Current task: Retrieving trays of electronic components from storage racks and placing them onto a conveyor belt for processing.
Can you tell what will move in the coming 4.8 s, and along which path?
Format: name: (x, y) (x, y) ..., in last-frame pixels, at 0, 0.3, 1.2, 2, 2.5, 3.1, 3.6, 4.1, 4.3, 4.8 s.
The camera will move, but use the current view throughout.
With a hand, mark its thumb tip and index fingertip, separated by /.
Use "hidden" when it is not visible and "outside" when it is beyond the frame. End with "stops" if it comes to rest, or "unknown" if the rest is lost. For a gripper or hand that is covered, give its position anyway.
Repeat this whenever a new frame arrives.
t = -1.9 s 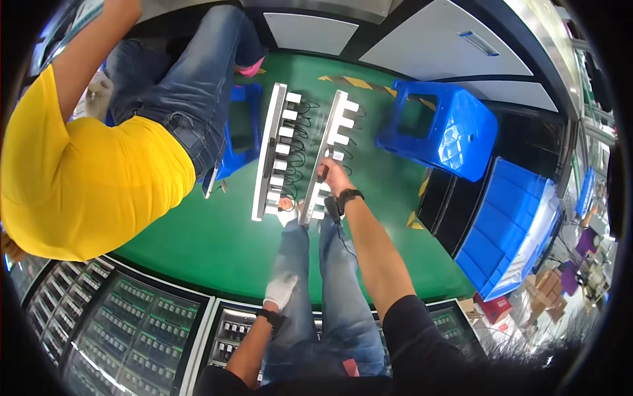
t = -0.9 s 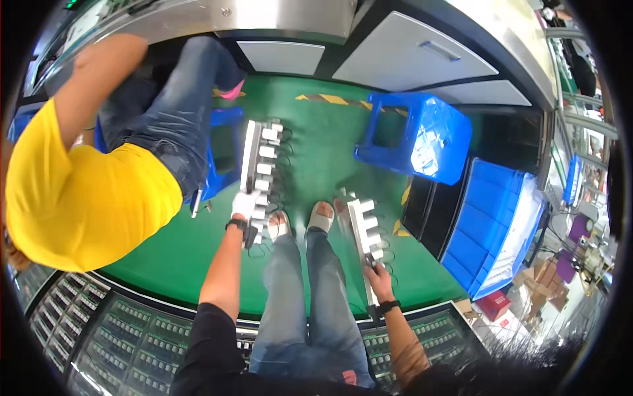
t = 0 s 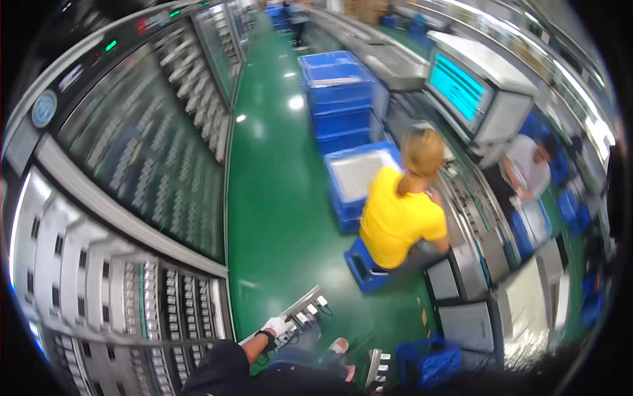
metal tray of white chargers: (378, 374) (365, 337) (297, 237) (303, 189) (299, 167) (292, 115) (288, 92) (287, 73) (285, 65) (274, 51)
metal tray of white chargers: (287, 319) (251, 327) (263, 350) (215, 217) (216, 166) (230, 99) (231, 81) (235, 81) (238, 79) (245, 71)
left hand: (294, 322)/(288, 318) (257, 330)/(255, 333) (270, 352)/(277, 356) (219, 215)/(219, 222) (214, 170)/(212, 176) (226, 102)/(224, 103) (228, 83)/(228, 86) (232, 83)/(231, 85) (236, 81)/(236, 83) (248, 70)/(248, 73)
right hand: (376, 360)/(375, 366) (376, 326)/(381, 331) (296, 249)/(306, 249) (304, 196)/(310, 203) (294, 174)/(302, 182) (289, 115)/(294, 123) (285, 91)/(287, 96) (285, 72)/(287, 76) (285, 64)/(287, 67) (273, 51)/(277, 52)

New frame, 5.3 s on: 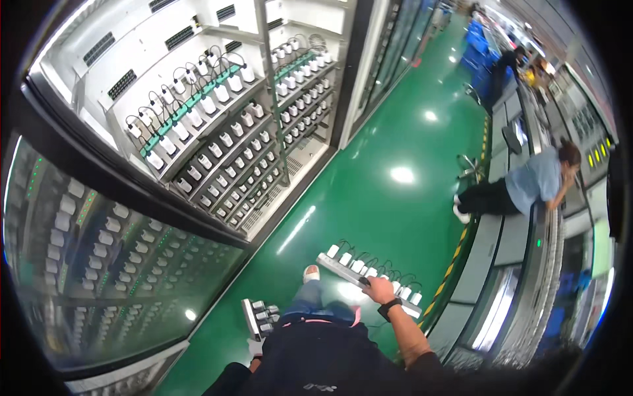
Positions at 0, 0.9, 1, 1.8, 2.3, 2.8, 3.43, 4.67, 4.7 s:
metal tray of white chargers: (370, 279) (341, 149) (339, 147) (323, 145) (326, 155) (325, 148) (312, 155) (306, 140) (306, 140)
metal tray of white chargers: (260, 323) (334, 257) (343, 253) (342, 225) (343, 219) (344, 221) (334, 216) (328, 168) (330, 167)
left hand: (265, 336)/(254, 335) (337, 276)/(330, 283) (347, 270)/(339, 279) (359, 243)/(356, 250) (359, 236)/(357, 240) (357, 236)/(355, 243) (349, 237)/(346, 242) (345, 190)/(339, 188) (349, 194)/(343, 194)
right hand: (364, 291)/(369, 285) (354, 162)/(353, 162) (351, 157)/(348, 157) (337, 151)/(338, 146) (342, 162)/(342, 161) (339, 153)/(338, 151) (321, 164)/(318, 159) (339, 175)/(337, 168) (338, 172)/(338, 166)

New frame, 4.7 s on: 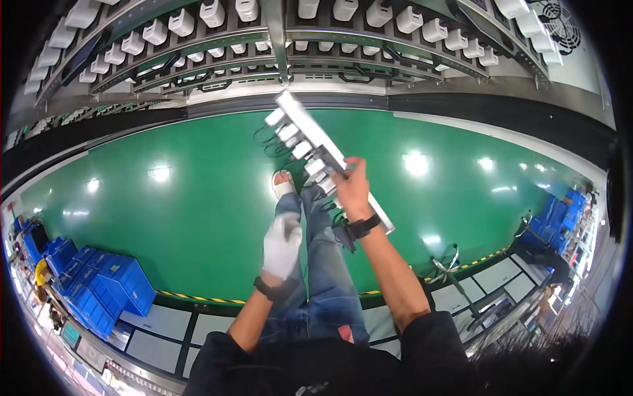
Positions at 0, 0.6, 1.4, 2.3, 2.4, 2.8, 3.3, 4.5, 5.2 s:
metal tray of white chargers: (326, 162) (352, 178) (351, 139) (350, 112) (349, 109) (341, 86) (349, 77) hidden hidden
left hand: (298, 230)/(295, 217) (290, 226)/(289, 224) (280, 147)/(281, 145) (295, 135)/(295, 133) (296, 155)/(293, 154) (301, 193)/(299, 186) (296, 194)/(296, 190) (96, 330)/(97, 317) (57, 285)/(59, 274)
right hand: (334, 173)/(348, 161) (360, 191)/(357, 193) (356, 173)/(354, 172) (344, 133)/(344, 134) (343, 128)/(342, 131) (340, 91)/(338, 92) (326, 137)/(325, 137) (53, 296)/(53, 293) (53, 294)/(53, 293)

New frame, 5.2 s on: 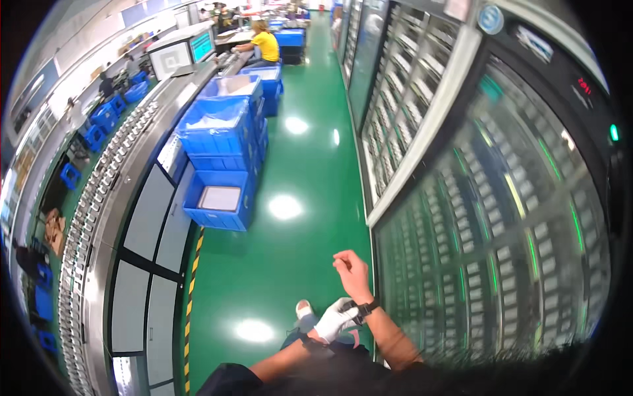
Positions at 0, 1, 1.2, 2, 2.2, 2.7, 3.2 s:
left hand: (356, 308)/(357, 302) (300, 197)/(300, 200) (301, 175)/(301, 180) (313, 117)/(312, 124) (316, 107)/(314, 112) (317, 87)/(318, 90) (317, 71)/(315, 76)
right hand: (338, 261)/(336, 259) (301, 186)/(301, 191) (307, 172)/(307, 178) (314, 106)/(314, 111) (315, 99)/(316, 104) (319, 76)/(321, 78) (321, 64)/(322, 65)

